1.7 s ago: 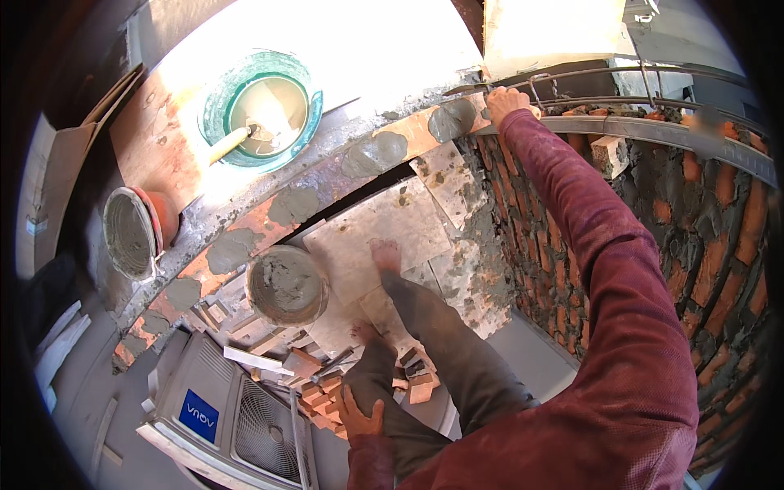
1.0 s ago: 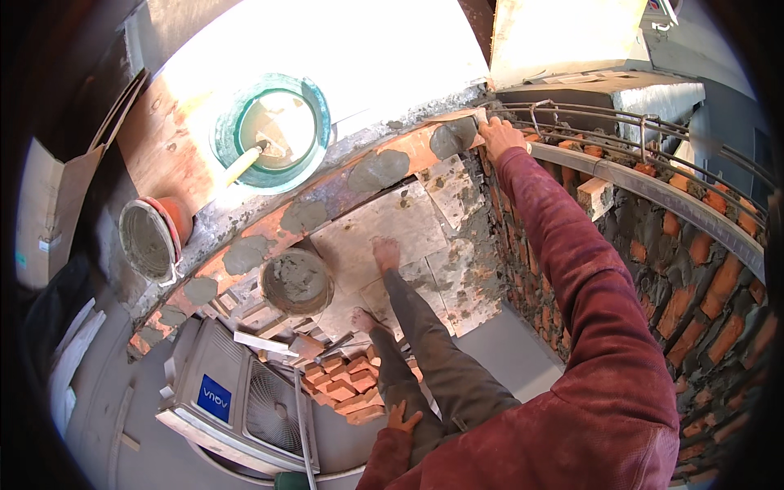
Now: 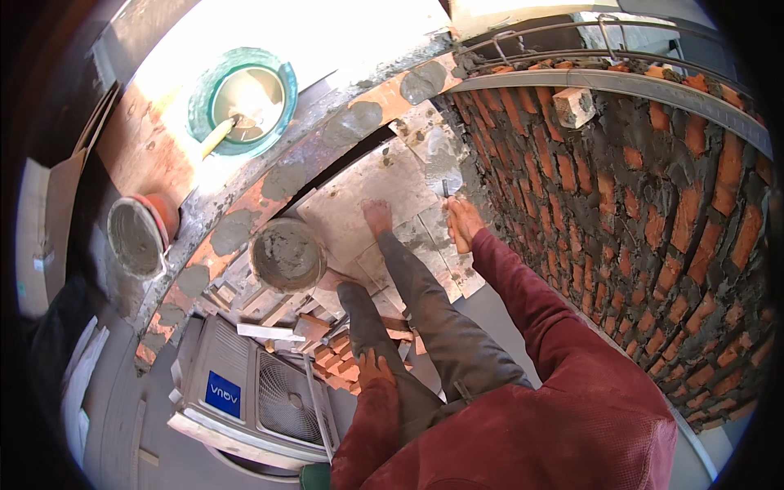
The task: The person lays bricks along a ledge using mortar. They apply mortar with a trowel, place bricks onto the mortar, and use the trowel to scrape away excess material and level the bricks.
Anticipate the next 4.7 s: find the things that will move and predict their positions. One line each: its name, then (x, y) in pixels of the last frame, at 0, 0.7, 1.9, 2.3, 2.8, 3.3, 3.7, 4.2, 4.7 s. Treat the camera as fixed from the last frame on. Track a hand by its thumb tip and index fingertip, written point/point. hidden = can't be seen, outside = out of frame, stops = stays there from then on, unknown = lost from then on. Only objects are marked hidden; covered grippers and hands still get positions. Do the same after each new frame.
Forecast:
steel trowel with pale wooden handle: (443, 179) (423, 328) (452, 340) (459, 317) (463, 311) (441, 322) (426, 333) (423, 329) (394, 340)
left hand: (386, 359)/(372, 348) (358, 401)/(349, 390) (389, 380)/(390, 369) (377, 362)/(382, 346) (382, 389)/(377, 379) (351, 371)/(336, 360) (337, 386)/(327, 376) (335, 368)/(319, 356) (355, 389)/(346, 376)
right hand: (451, 199)/(449, 210) (465, 355)/(471, 340) (504, 359)/(497, 354) (515, 327)/(503, 325) (513, 317)/(498, 316) (488, 338)/(478, 333) (479, 352)/(468, 348) (475, 346)/(463, 341) (455, 352)/(442, 348)

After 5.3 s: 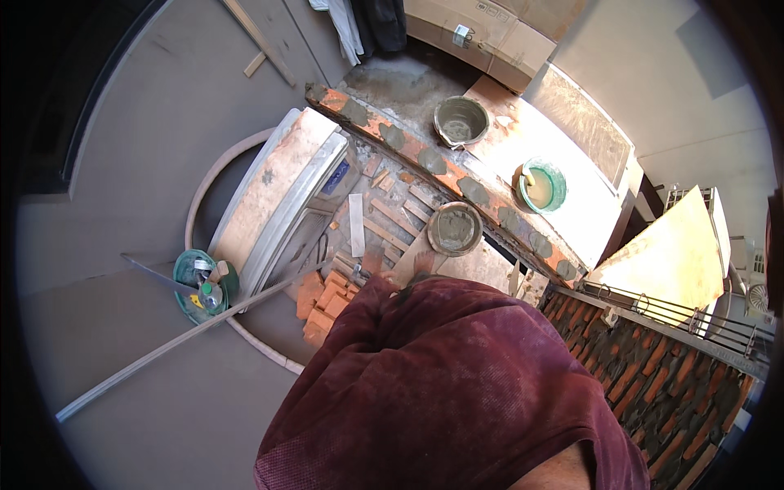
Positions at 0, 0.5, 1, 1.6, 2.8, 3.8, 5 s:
steel trowel with pale wooden handle: (514, 281) (512, 282) (507, 280) (514, 304) (523, 270) (462, 237) (464, 242)
left hand: (399, 287)/(397, 275) (401, 275)/(400, 279) (414, 224)/(399, 204) (425, 173)/(420, 148) (390, 295)/(386, 292) (421, 379)/(410, 362) (371, 275)/(370, 274)
right hand: (519, 316)/(515, 311) (517, 311)/(511, 310) (513, 303)/(508, 302) (515, 319)/(511, 319) (517, 280)/(517, 281) (468, 249)/(470, 257) (492, 294)/(492, 296)

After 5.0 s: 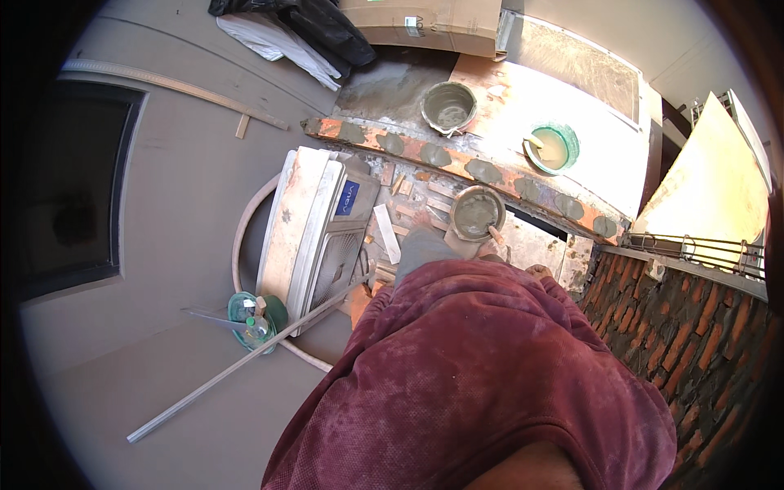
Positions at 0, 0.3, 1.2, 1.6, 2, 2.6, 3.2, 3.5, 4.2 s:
left hand: (398, 279)/(399, 279) (381, 249)/(382, 247) (295, 133)/(300, 115) (457, 223)/(487, 208) (341, 219)/(336, 217) (381, 261)/(381, 262) (407, 256)/(415, 251) (416, 255)/(417, 257) (463, 328)/(449, 339)
right hand: (523, 272)/(524, 273) (517, 272)/(517, 274) (485, 262)/(484, 262) (478, 276)/(480, 279) (492, 312)/(493, 317) (511, 298)/(512, 301) (484, 296)/(490, 292) (497, 310)/(492, 305) (514, 354)/(512, 356)

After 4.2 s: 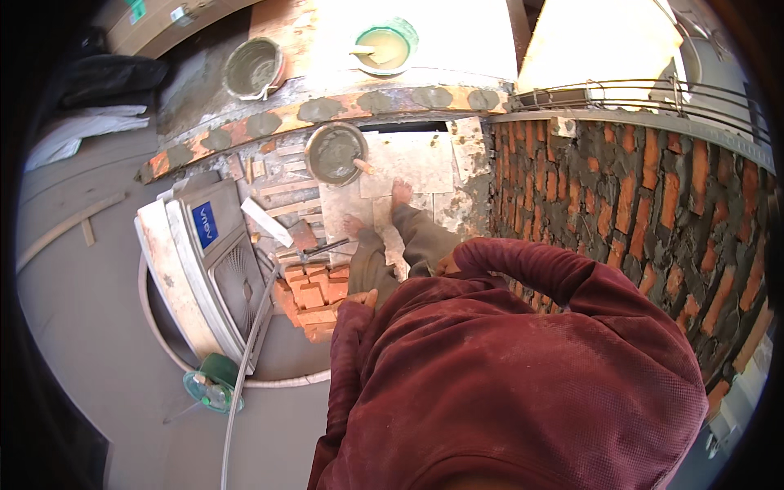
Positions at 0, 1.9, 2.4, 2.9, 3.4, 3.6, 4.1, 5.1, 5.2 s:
steel trowel with pale wooden handle: (352, 160) (363, 161) (375, 172) (405, 159) (489, 108) (495, 106) (493, 119) stops
mortar bucket with wire handle: (336, 154) (355, 152) (366, 156) (359, 162) (355, 159) (352, 159) (358, 159) (367, 160) (368, 160)
left hand: (374, 292)/(367, 308) (337, 155)/(333, 160) (349, 158)/(346, 160) (329, 164)/(330, 161) (321, 152)/(330, 149) (317, 154)/(327, 151) (323, 154)/(333, 149) (335, 156)/(333, 162) (336, 156)/(333, 162)
right hand: (442, 287)/(442, 288) (384, 170)/(375, 164) (398, 184)/(388, 178) (427, 187)/(421, 174) (477, 115)/(478, 113) (490, 110)/(487, 106) (484, 131)/(478, 131) (483, 139)/(480, 144) (488, 137)/(484, 142)

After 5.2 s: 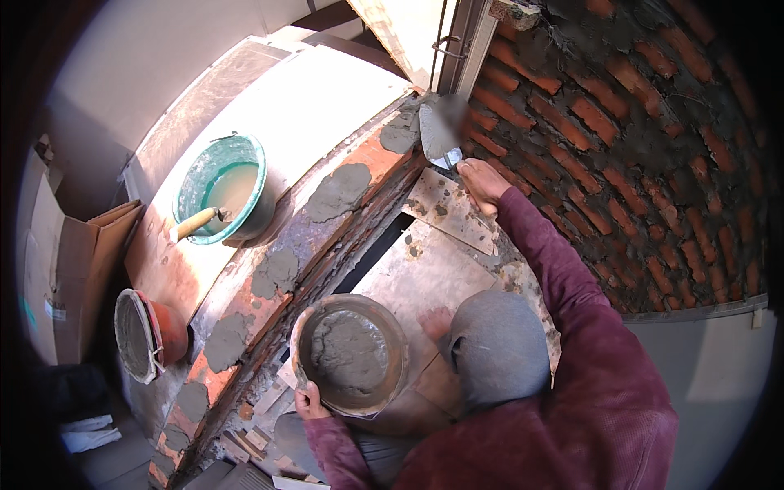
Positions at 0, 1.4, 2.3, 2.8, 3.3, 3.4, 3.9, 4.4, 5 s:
steel trowel with pale wooden handle: (441, 142) (377, 302) (385, 338) (400, 164) (435, 99) (423, 131) (428, 97) (429, 135) (356, 296)
left hand: (307, 382)/(312, 391) (325, 359)/(320, 354) (288, 376)/(301, 361) (276, 382)/(291, 366) (300, 392)/(290, 381) (298, 388)/(289, 378) (303, 381)/(293, 371) (312, 392)/(297, 375) (325, 373)/(311, 360)
right hand: (460, 165)/(463, 177) (416, 313)/(411, 302) (437, 327)/(419, 332) (462, 177)/(450, 169) (472, 137)/(472, 127) (460, 165)/(466, 158) (451, 108)/(451, 103) (457, 146)/(465, 153) (400, 291)/(394, 276)

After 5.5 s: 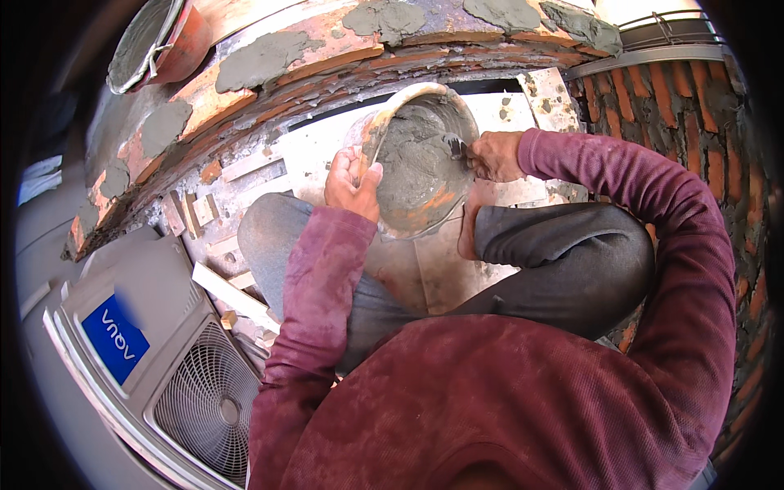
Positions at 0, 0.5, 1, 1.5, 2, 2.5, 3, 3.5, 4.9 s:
steel trowel with pale wooden handle: (452, 146) (430, 184) (443, 139) (453, 136) (580, 20) (561, 48) (512, 52) (622, 21) (438, 168)
mortar bucket with wire handle: (418, 160) (411, 151) (398, 145) (397, 151) (387, 154) (382, 155) (385, 154) (400, 149) (419, 145)
left hand: (377, 168)/(365, 148) (365, 170)/(350, 153) (349, 189)/(333, 180) (338, 178)/(329, 156) (328, 178)/(317, 162) (323, 175)/(311, 166) (322, 178)/(313, 164) (343, 170)/(332, 160) (372, 175)/(360, 170)
right hand: (479, 171)/(480, 167) (466, 203)/(465, 201) (492, 165)/(483, 159) (509, 157)/(497, 149) (621, 61)/(613, 41) (574, 95)/(576, 100) (523, 98)/(523, 106) (648, 53)/(647, 46) (480, 185)/(477, 179)

